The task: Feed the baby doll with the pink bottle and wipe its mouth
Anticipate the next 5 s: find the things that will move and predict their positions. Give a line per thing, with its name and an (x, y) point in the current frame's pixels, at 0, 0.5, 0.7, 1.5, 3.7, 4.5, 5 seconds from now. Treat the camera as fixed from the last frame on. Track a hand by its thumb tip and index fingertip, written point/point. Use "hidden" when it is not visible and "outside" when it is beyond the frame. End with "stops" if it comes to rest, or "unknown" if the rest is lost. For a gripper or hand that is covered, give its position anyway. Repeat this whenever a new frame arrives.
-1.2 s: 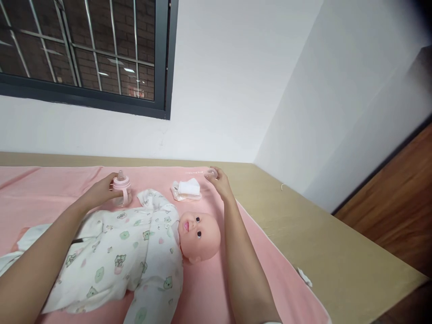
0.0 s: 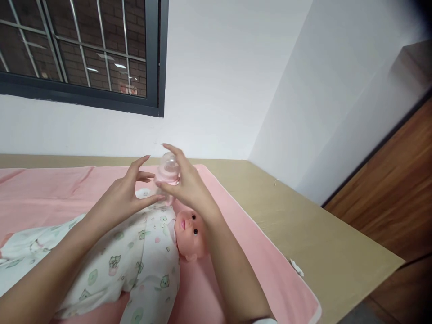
pink baby bottle: (167, 183) (215, 183) (213, 185) (215, 185) (212, 187) (217, 186) (196, 174)
clear bottle cap: (169, 164) (217, 172) (216, 174) (218, 175) (218, 175) (221, 175) (206, 155)
left hand: (162, 195)/(148, 157) (113, 172)/(108, 167) (109, 174)/(107, 168) (106, 170)/(98, 177) unknown
right hand: (158, 183)/(163, 146) (214, 181)/(219, 160) (212, 184)/(219, 163) (221, 197)/(225, 195) (217, 173)/(214, 176) (215, 182)/(220, 177) (195, 167)/(200, 158)

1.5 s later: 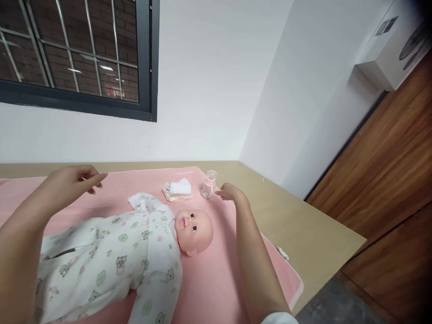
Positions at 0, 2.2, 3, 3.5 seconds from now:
pink baby bottle: (209, 185) (207, 187) (210, 186) (191, 176)
clear bottle cap: (212, 176) (211, 176) (214, 176) (201, 159)
right hand: (215, 196)/(219, 194) (211, 175)/(208, 177) (209, 183)/(214, 178) (192, 169)/(196, 161)

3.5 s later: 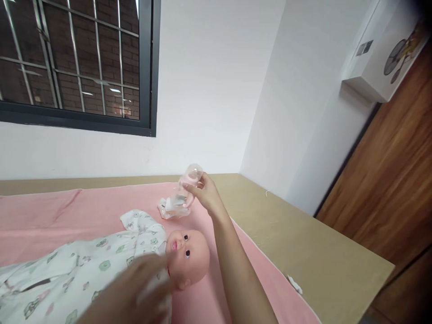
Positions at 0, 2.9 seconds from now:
pink baby bottle: (186, 191) (88, 220)
clear bottle cap: (194, 173) (205, 209)
right hand: (184, 184)/(189, 176) (213, 198)/(214, 196)

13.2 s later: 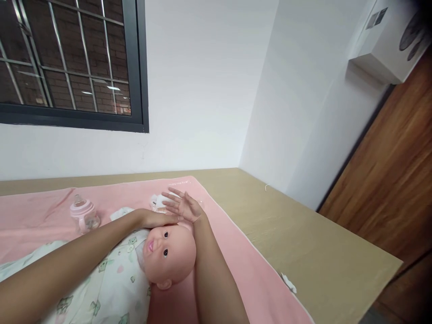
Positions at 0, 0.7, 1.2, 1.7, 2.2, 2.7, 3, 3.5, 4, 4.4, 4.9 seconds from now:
white folded wipe: (161, 201) (161, 201) (155, 199) hidden (51, 229) (92, 267) (91, 272) (96, 267) (93, 262) (97, 251) (99, 242)
left hand: (184, 218)/(182, 228) (163, 215)/(166, 214) unknown
right hand: (184, 191)/(169, 189) (183, 191)/(183, 200) (176, 194)/(178, 196) (136, 194)/(144, 194) (137, 185)/(141, 191) (166, 206)/(163, 208) (166, 211)/(162, 216) (167, 209)/(165, 212) stops

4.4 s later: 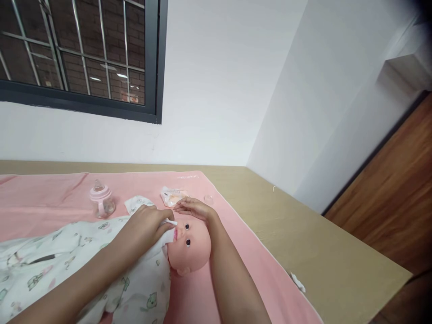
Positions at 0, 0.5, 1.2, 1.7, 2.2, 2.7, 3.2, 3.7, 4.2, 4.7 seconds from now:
white folded wipe: (159, 239) (163, 231) (167, 249) (166, 240) (162, 259) (160, 262) (156, 251) (158, 246) (162, 238) (166, 247)
left hand: (168, 221)/(169, 229) (168, 213)/(165, 222) (177, 229)/(176, 235) (174, 219)/(172, 226) (172, 237)/(159, 244) (173, 235)/(164, 243) (162, 227)/(160, 232) (161, 227)/(164, 226) (168, 220)/(165, 221) (176, 224)/(171, 228)

